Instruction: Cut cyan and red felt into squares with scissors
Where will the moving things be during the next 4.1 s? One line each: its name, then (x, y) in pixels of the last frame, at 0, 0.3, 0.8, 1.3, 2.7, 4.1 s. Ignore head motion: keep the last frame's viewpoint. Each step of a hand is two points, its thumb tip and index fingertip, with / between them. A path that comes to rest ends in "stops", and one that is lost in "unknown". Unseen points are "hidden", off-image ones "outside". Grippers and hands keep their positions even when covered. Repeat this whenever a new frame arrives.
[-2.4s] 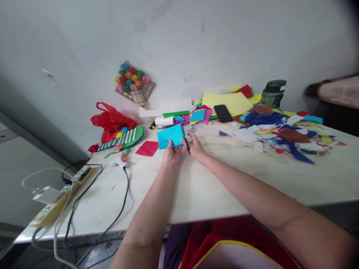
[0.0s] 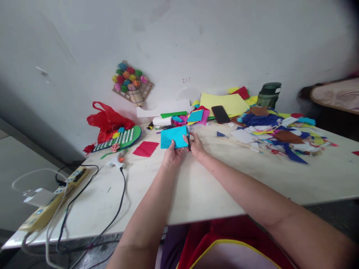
black-handled scissors: (188, 140) (190, 138) (213, 123) (220, 126) (230, 133) (230, 133)
long cyan felt strip: (174, 137) (174, 137) (173, 139) (174, 140) (185, 143) (184, 139)
right hand: (183, 135)/(187, 133) (185, 135)/(191, 131) (208, 125)/(210, 126) (218, 128)/(223, 130) (188, 142)/(190, 143) (187, 139)/(188, 142)

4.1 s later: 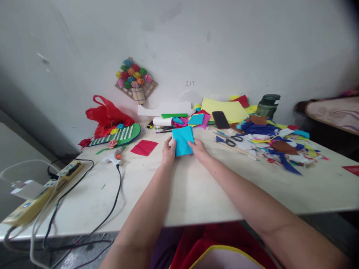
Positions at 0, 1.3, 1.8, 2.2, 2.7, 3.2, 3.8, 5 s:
long cyan felt strip: (183, 141) (186, 141) (190, 139) (188, 143) (188, 143) (189, 146) (184, 152) (178, 139)
folded cyan felt piece: hidden (181, 139) (186, 142) (174, 140) (171, 139) (179, 136) (180, 139) (198, 112)
left hand: (175, 140)/(174, 139) (183, 142)/(181, 137) (195, 152)/(190, 137) (172, 138)/(173, 138) (163, 137)/(167, 136) (182, 145)/(182, 137) (176, 140)/(170, 138) (174, 139)/(173, 146)
right hand: (187, 141)/(188, 144) (185, 143)/(186, 142) (188, 142)/(188, 141) (188, 144)/(189, 141) (190, 144)/(192, 136) (191, 137)/(187, 143) (186, 143)/(186, 146) (198, 113)/(200, 110)

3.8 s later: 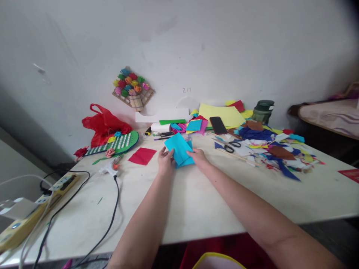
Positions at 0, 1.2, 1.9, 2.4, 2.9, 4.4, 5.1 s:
long cyan felt strip: (184, 160) (177, 147) (181, 150) (184, 153) (180, 152) (181, 156) (183, 146)
folded cyan felt piece: (179, 147) (196, 119) (198, 125) stops
left hand: (175, 149)/(169, 146) (173, 148)/(172, 154) (176, 148)/(176, 154) (175, 150)/(174, 158) (176, 151)/(174, 156) (179, 154)/(180, 153) (185, 154)/(179, 153)
right hand: (185, 151)/(185, 154) (196, 119)/(197, 117) (184, 145)/(182, 147) (189, 150)/(189, 152) (187, 151)/(187, 154) (188, 151)/(187, 148) (191, 148)/(191, 145)

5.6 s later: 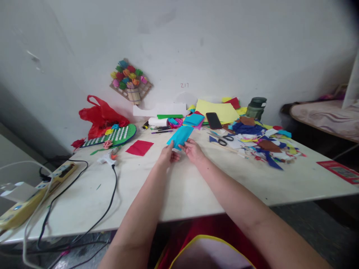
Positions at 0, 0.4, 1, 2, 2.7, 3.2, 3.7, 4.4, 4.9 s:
long cyan felt strip: (180, 137) (180, 136) (179, 147) (183, 140) (180, 143) (181, 146) (179, 147) (173, 151) (176, 149)
left hand: (174, 140)/(178, 147) (175, 143)/(176, 145) (171, 143)/(168, 142) (179, 143)/(173, 149) (175, 143)/(170, 146) (171, 142)/(168, 145) (172, 141)/(172, 143) stops
right hand: (184, 142)/(185, 140) (182, 145)/(183, 142) (180, 145)/(180, 143) (185, 140)/(186, 137) (186, 139)/(189, 136) (186, 142)/(187, 139) (185, 141)/(186, 140) (173, 149)/(175, 142) (179, 144)/(179, 145)

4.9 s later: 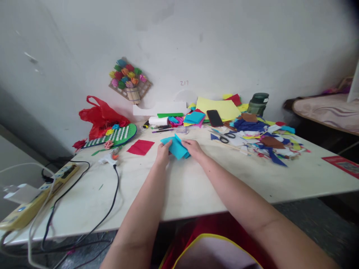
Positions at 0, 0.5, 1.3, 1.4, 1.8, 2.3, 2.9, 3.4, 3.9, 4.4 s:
left hand: (173, 140)/(171, 142) (166, 142)/(165, 143) (163, 145)/(161, 147) (162, 145)/(161, 147) (162, 145)/(161, 148) (162, 145)/(161, 148) (160, 144)/(160, 147) (158, 145)/(158, 148) stops
right hand: (180, 142)/(180, 144) (196, 136)/(194, 135) (185, 147)/(189, 142) (186, 150)/(189, 146) (189, 153)/(190, 150) unknown

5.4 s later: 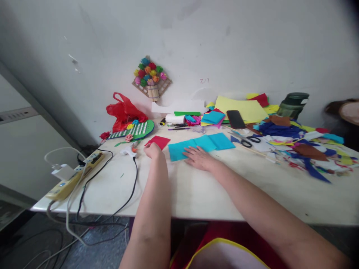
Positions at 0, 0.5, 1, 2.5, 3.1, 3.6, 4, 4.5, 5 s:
red felt square: (158, 142) (158, 142) (157, 141) (185, 146) (184, 146) (177, 136) (175, 148) stops

